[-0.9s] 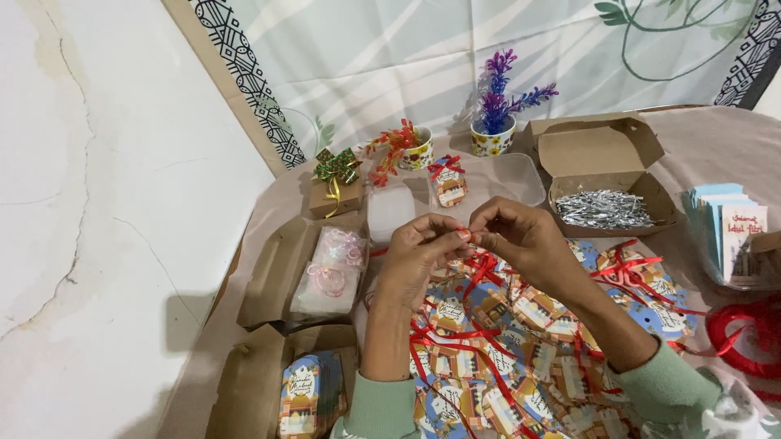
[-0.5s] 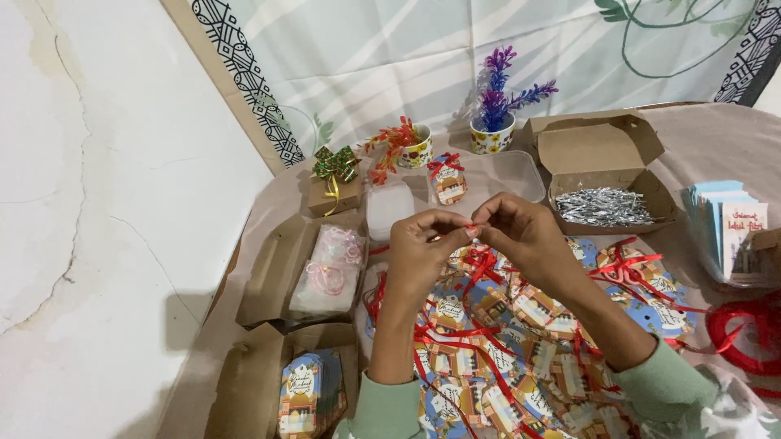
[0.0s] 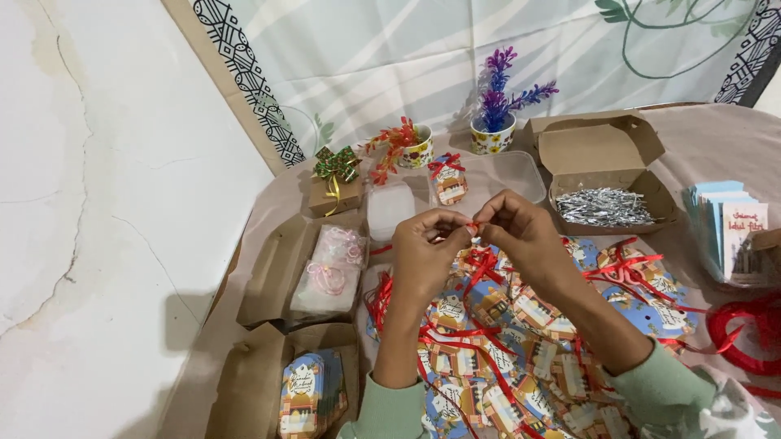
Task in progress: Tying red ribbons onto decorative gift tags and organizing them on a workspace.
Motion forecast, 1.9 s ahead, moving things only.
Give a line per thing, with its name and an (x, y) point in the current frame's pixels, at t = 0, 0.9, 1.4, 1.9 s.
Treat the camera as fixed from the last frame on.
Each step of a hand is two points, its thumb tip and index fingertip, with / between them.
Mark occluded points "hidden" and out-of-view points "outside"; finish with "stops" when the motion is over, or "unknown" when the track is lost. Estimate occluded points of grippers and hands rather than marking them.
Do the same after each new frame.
left hand: (473, 231)/(472, 223) (475, 227)/(476, 220) (470, 217)/(467, 212) (458, 217)/(456, 212)
right hand: (479, 230)/(478, 222) (496, 216)/(500, 200) (491, 220)/(501, 205) (484, 222)/(495, 210)

